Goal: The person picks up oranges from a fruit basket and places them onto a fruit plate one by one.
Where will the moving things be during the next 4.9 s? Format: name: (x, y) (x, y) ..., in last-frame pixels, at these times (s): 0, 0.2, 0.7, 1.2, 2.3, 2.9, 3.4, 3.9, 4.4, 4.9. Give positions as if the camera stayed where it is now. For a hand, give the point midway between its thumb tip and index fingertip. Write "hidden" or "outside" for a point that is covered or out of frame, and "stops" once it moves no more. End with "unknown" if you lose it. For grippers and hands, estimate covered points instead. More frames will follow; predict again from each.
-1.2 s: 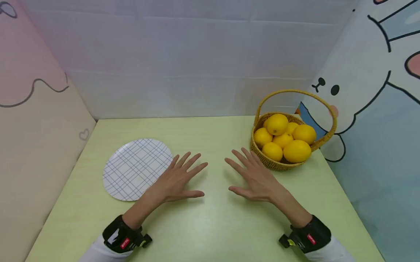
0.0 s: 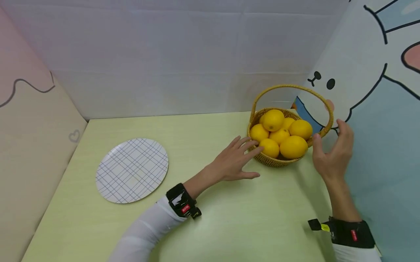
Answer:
wicker basket with handle: (280, 138) (280, 138) (279, 138) (275, 140) (237, 144) (226, 147) stops
yellow citrus fruit: (274, 120) (274, 120) (274, 120) (274, 120) (274, 120) (274, 120) (274, 120) (274, 120) (219, 131) (220, 132)
left hand: (260, 162) (264, 159) (265, 159) (258, 159) (221, 168) (212, 173) (217, 155) (229, 136) (231, 132) (230, 133)
right hand: (325, 127) (324, 123) (317, 125) (312, 133) (271, 135) (261, 136) stops

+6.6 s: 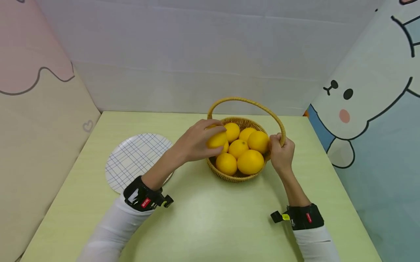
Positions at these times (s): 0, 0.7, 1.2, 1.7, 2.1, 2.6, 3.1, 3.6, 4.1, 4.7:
yellow citrus fruit: (216, 137) (165, 130) (143, 132) (138, 135) (139, 136) (139, 136) (139, 135) (146, 135) stops
left hand: (223, 139) (171, 129) (148, 129) (143, 132) (143, 133) (145, 133) (145, 132) (144, 131) (144, 130) (159, 133)

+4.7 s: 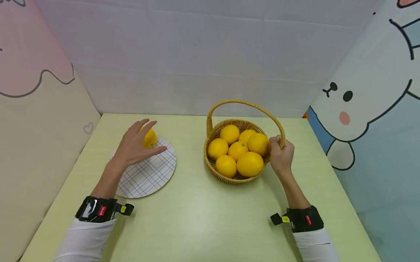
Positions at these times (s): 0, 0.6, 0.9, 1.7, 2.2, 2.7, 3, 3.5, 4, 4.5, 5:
yellow citrus fruit: (250, 164) (250, 164) (250, 164) (250, 164) (250, 164) (250, 164) (251, 164) (250, 164) (249, 161) (246, 155) (241, 152)
left hand: (159, 135) (186, 143) (201, 148) (251, 166) (258, 167) (258, 167) (258, 167) (258, 167) (255, 163) (252, 156) (248, 154)

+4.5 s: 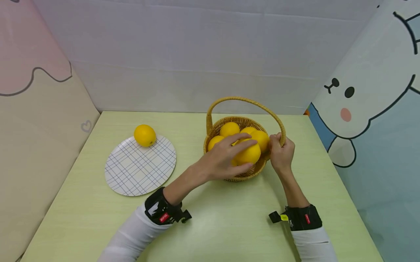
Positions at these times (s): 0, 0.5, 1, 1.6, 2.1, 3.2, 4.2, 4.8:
yellow citrus fruit: (247, 153) (242, 150) (223, 143) (181, 130) (143, 125) (121, 139) (124, 144) (125, 143)
left hand: (253, 154) (249, 152) (229, 143) (185, 128) (145, 120) (121, 130) (122, 134) (123, 133)

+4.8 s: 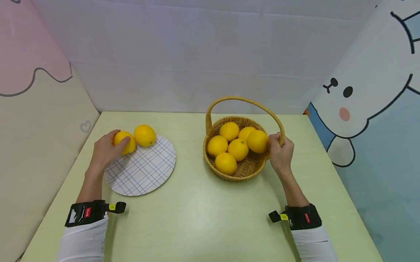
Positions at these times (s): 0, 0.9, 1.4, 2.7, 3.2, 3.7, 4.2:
left hand: (122, 133) (120, 130) (121, 126) (187, 143) (216, 148) (236, 147) (252, 140)

